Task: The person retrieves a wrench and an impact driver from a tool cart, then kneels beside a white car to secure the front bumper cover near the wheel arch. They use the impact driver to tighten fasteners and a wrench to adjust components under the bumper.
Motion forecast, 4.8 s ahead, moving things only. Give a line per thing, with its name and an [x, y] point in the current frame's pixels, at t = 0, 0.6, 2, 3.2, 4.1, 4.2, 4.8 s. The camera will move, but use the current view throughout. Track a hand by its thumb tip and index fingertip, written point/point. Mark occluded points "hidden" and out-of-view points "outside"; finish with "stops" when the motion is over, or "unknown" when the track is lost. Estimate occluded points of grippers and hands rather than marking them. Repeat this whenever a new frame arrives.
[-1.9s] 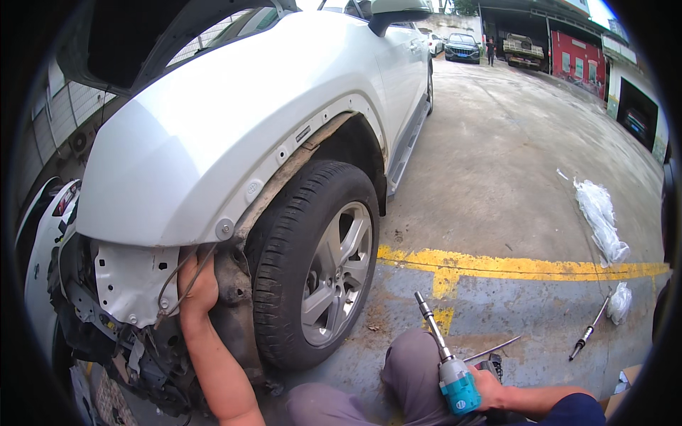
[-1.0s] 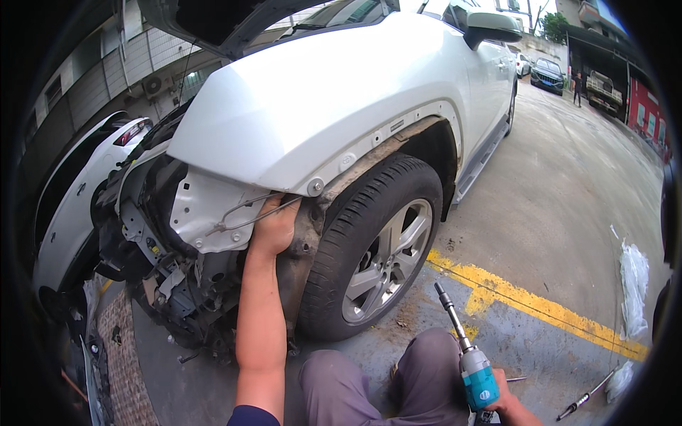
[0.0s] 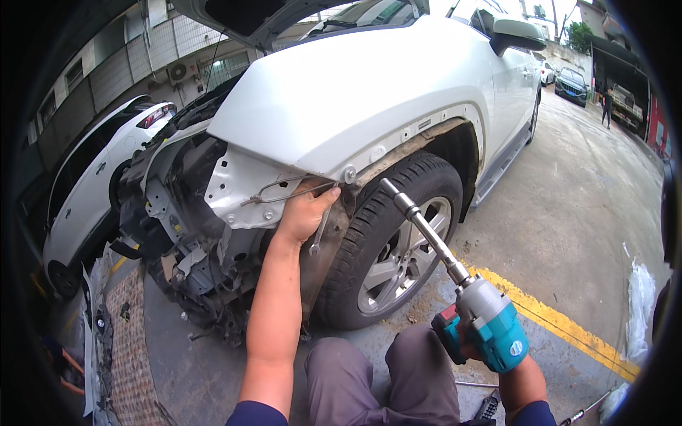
teal cordless impact driver: [488, 323] [498, 268] [509, 253] [497, 277] [522, 253] stops
small silver combination wrench: [322, 226] [323, 227] [329, 229] [314, 240] [317, 243] stops
right hand: [465, 329]/[455, 313] [476, 321]/[470, 259] [484, 295]/[481, 264] [477, 289]/[476, 264] [495, 280]/[500, 253] [495, 279]/[498, 254] [494, 281]/[494, 247]

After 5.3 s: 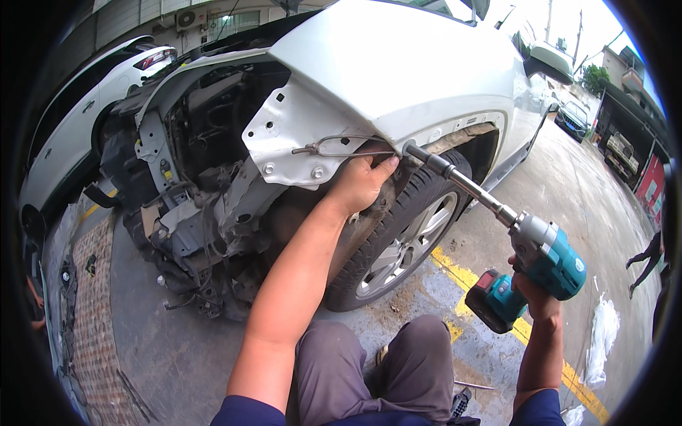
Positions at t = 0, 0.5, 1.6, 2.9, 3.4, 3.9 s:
teal cordless impact driver: [546, 258] [547, 257] [543, 259] [434, 375] [470, 407] [470, 407]
small silver combination wrench: [354, 216] [386, 176] [380, 177] [270, 179] [281, 167] [281, 183]
steel wire cable loop: [342, 147] [342, 147] [342, 147] [346, 151] [361, 151] [369, 152]
left hand: [399, 160]/[403, 152] [400, 170]/[406, 166] [398, 172]/[403, 171] [326, 176]/[308, 133] [332, 172]/[313, 149] [329, 188]/[313, 157]
right hand: [518, 282]/[524, 248] [521, 281]/[528, 241] [518, 277]/[523, 248] [442, 383]/[449, 377] [422, 250]/[416, 232] [349, 139]/[350, 154]

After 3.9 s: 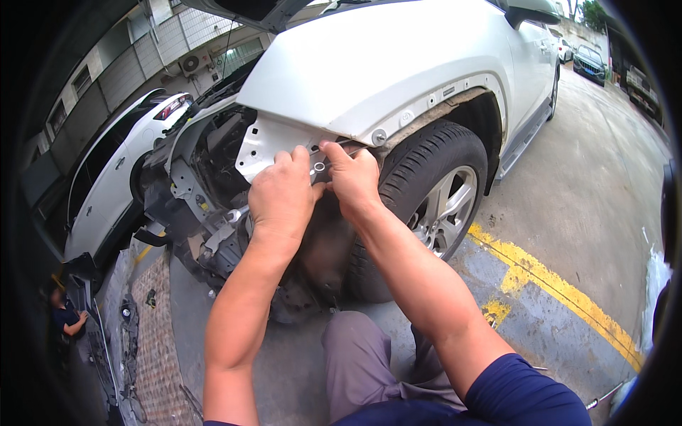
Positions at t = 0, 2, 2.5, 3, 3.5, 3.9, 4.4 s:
teal cordless impact driver: [489, 388] [489, 388] [489, 388] [489, 388] [465, 372] [471, 373] [482, 364]
small silver combination wrench: [277, 193] [287, 220] [275, 215] [285, 218] [327, 231] [344, 173] [350, 180]
steel wire cable loop: [346, 149] [339, 148] [341, 151] [326, 164] stops
left hand: [319, 188]/[297, 166] [319, 198]/[305, 178] [315, 202]/[297, 196] [311, 213]/[301, 215] [328, 195]/[339, 203] [342, 172]/[347, 167] [355, 146]/[364, 143]
right hand: [326, 143]/[332, 155] [324, 153]/[338, 169] [328, 156]/[337, 177] [421, 242]/[424, 235] [474, 380]/[486, 368] [468, 377]/[477, 370] [480, 376]/[488, 370]

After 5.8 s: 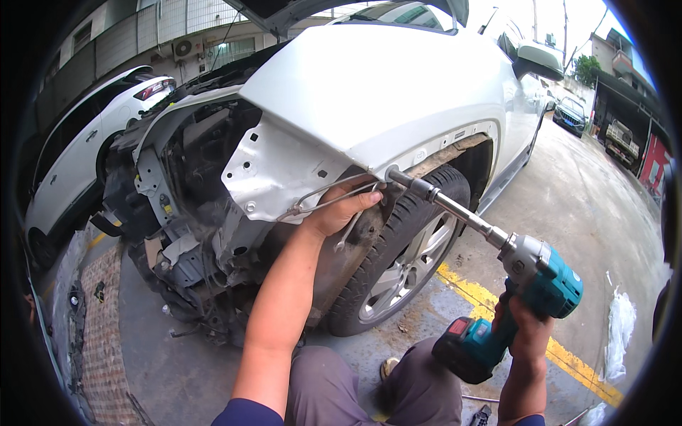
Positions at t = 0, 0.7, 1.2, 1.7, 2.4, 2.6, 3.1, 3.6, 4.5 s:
teal cordless impact driver: [536, 281] [532, 284] [540, 278] [544, 264] [540, 278] [544, 276] [546, 270] [544, 271] [552, 264]
small silver combination wrench: [354, 222] [354, 222] [358, 213] [366, 216] [369, 217] [373, 206] [370, 207] [367, 210] [378, 194]
left hand: [379, 197]/[387, 184] [380, 196]/[387, 180] [357, 175]/[382, 183] [361, 174]/[386, 182] [365, 185]/[387, 176] [381, 196]/[392, 180] [368, 182]/[385, 177] [375, 198]/[384, 186] [386, 196]/[395, 186]
right hand: [511, 302]/[512, 285] [506, 303]/[507, 277] [509, 303]/[516, 272] [521, 293]/[522, 262] [511, 305]/[515, 272] [513, 305]/[519, 269] [516, 301]/[522, 256] [516, 302]/[521, 259] [526, 296]/[528, 251]

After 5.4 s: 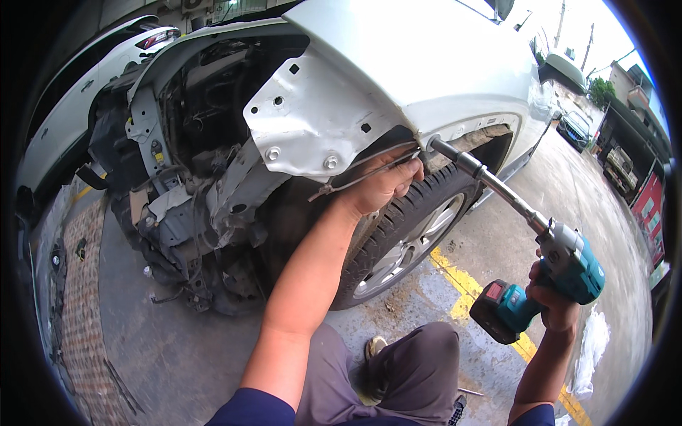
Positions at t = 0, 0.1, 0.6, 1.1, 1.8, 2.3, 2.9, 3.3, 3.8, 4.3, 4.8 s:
teal cordless impact driver: [567, 266] [567, 266] [564, 268] [567, 271] [581, 278] [536, 327] [463, 379] [450, 394] [469, 377] stops
small silver combination wrench: [410, 160] [409, 159] [412, 159] [409, 160] [400, 162] [348, 224] [324, 226] [329, 232] [321, 235] [323, 237] [331, 246]
steel wire cable loop: [362, 170] [362, 170] [362, 170] [362, 170] [362, 170] [380, 155] [380, 157] [371, 164] [367, 158] [365, 160] [362, 169]
left hand: [418, 164]/[430, 145] [417, 164]/[429, 145] [418, 164]/[430, 146] [414, 165]/[426, 149] [406, 164]/[418, 146] [356, 173]/[376, 170] [316, 181]/[322, 179] [318, 184]/[323, 177] [301, 185]/[327, 180] [299, 190]/[324, 182] [331, 199]/[329, 186]
right hand: [535, 293]/[543, 253] [534, 293]/[542, 254] [531, 295]/[538, 257] [531, 296]/[539, 259] [521, 301]/[533, 272] [486, 328]/[496, 311] [438, 378]/[443, 374] [440, 386]/[441, 387] [438, 371]/[442, 366] [435, 365]/[438, 360] [448, 366]/[449, 361]

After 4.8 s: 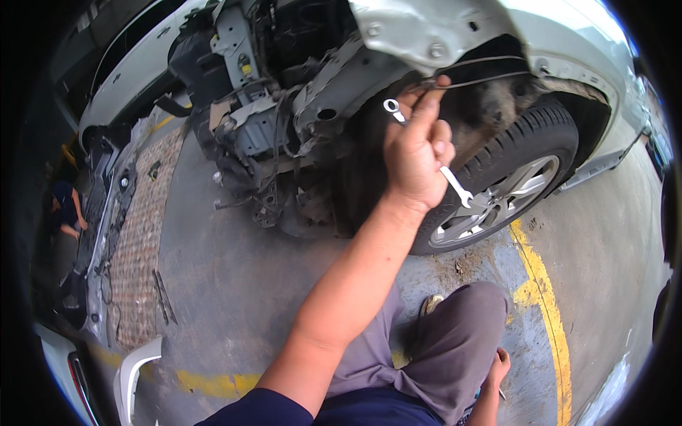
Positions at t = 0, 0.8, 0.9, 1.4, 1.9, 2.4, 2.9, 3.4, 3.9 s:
small silver combination wrench: [429, 153] [287, 301] hidden hidden hidden hidden hidden hidden hidden
left hand: [437, 98]/[436, 86] [280, 282]/[282, 285] [288, 305]/[290, 306] [297, 329]/[293, 330] [299, 335]/[297, 333] [309, 331]/[307, 327] [306, 265]/[313, 256] [305, 264]/[310, 255] [392, 246]/[396, 232]
right hand: [496, 353]/[499, 348] [496, 347]/[497, 343] [494, 346]/[495, 343] [485, 367]/[490, 361] [457, 383]/[459, 383] [459, 398]/[458, 399] [466, 350]/[465, 354] [473, 341]/[466, 339] [514, 342]/[510, 345]

